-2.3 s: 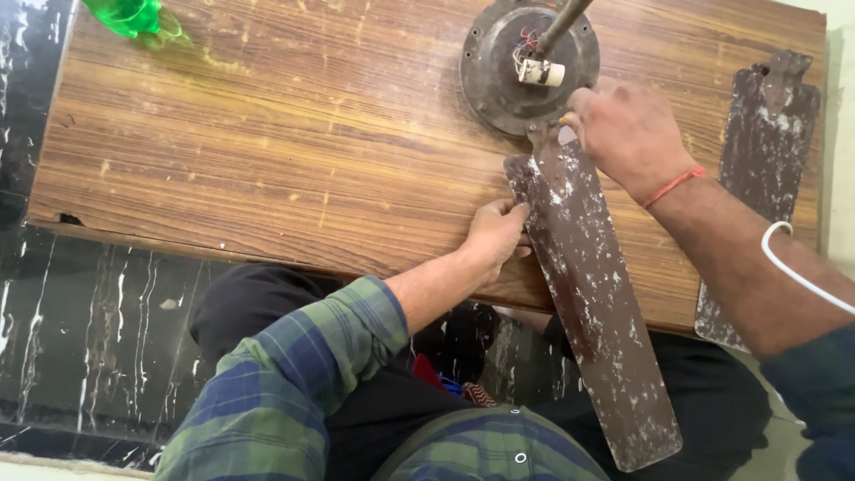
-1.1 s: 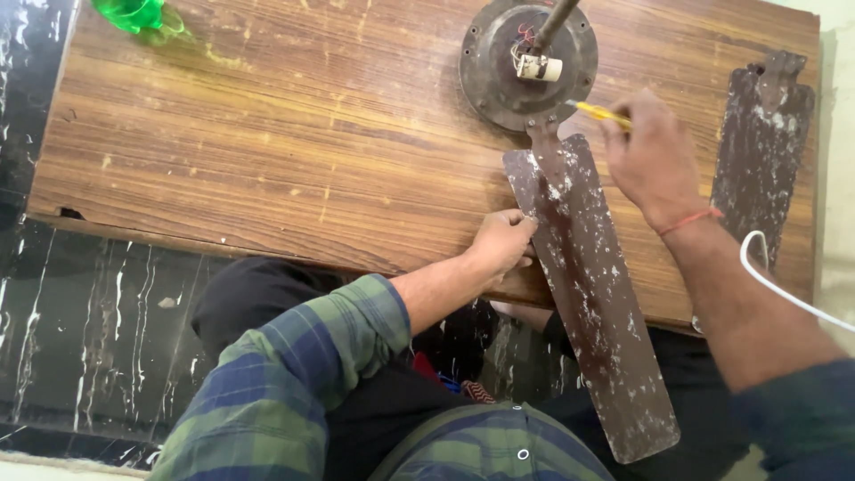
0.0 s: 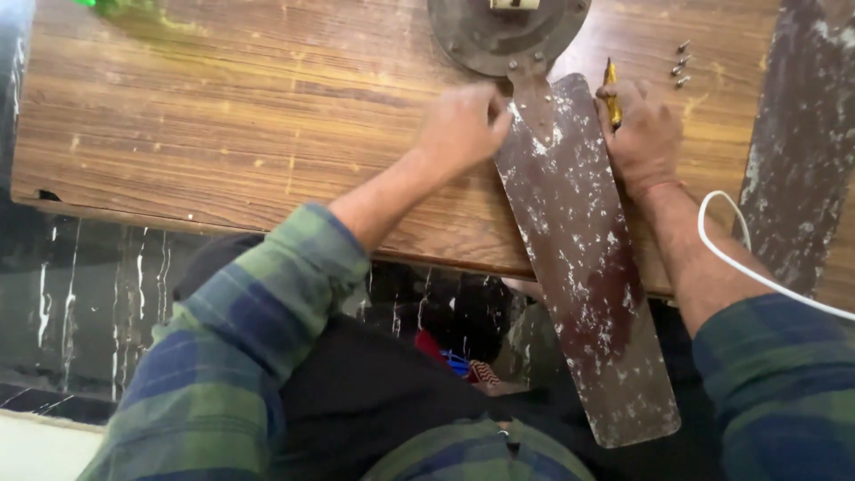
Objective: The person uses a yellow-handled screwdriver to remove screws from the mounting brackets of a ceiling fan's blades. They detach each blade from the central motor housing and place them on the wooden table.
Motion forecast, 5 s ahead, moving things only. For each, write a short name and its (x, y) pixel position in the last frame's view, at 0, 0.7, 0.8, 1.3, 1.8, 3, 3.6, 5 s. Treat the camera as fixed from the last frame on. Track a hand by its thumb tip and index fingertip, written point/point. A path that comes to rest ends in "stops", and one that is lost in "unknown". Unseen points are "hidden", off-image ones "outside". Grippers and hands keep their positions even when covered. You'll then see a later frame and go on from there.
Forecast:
yellow-handled screwdriver: (612, 94) (601, 76) (599, 76) (603, 84) (610, 91) stops
left hand: (506, 115)/(490, 115) (508, 64)/(509, 54) (510, 64)/(511, 55) (515, 72)/(505, 60) (514, 73)/(505, 63) (515, 70)/(510, 49) (516, 63)/(510, 59) (515, 69)/(514, 51)
right hand: (598, 101)/(605, 94) (613, 91)/(601, 89) (612, 91)/(601, 89) (610, 95)/(601, 96) (601, 100)/(605, 96) stops

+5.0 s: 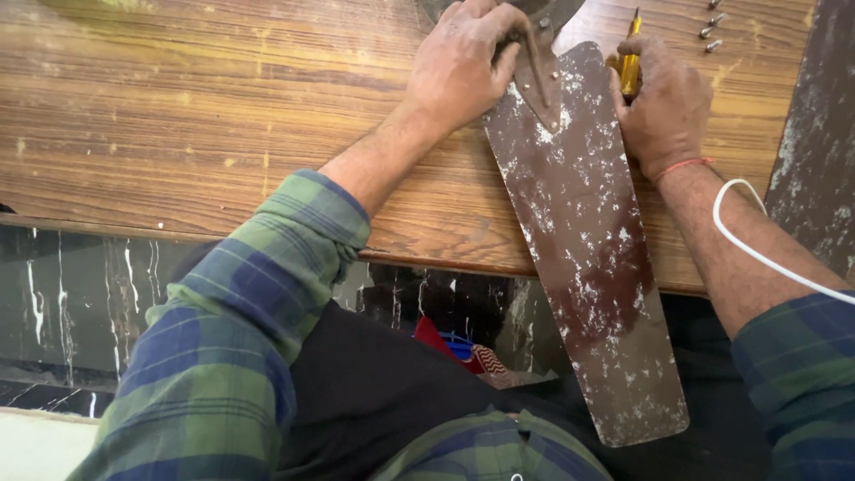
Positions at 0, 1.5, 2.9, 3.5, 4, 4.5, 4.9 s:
left hand: (517, 45)/(516, 24) (519, 31)/(509, 25) (348, 35)/(339, 29) (367, 23)/(355, 5) (529, 30)/(533, 7) (547, 23)/(532, 11) (555, 29)/(540, 0)

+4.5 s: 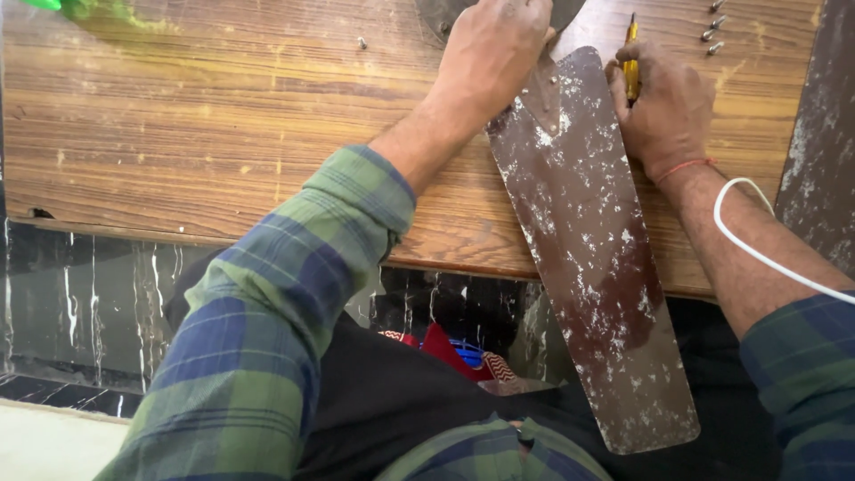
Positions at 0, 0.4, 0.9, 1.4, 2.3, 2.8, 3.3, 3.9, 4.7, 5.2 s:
small metal screw: hidden hidden hidden hidden hidden hidden hidden (460, 102) (522, 101) hidden
left hand: (551, 28)/(535, 17) (559, 34)/(543, 6) (538, 33)/(542, 21) (538, 18)/(534, 16) (538, 17)/(530, 19) (538, 6)/(528, 18) (533, 11)/(521, 21) (459, 102)/(463, 106) (512, 104)/(520, 128) (511, 112)/(517, 103)
right hand: (617, 70)/(622, 66) (616, 69)/(621, 67) (611, 70)/(619, 66) (613, 69)/(620, 65) (611, 69)/(617, 64) (611, 68)/(618, 64) (613, 69)/(619, 64) (640, 60)/(638, 49) (514, 117)/(515, 108) (607, 57)/(612, 59)

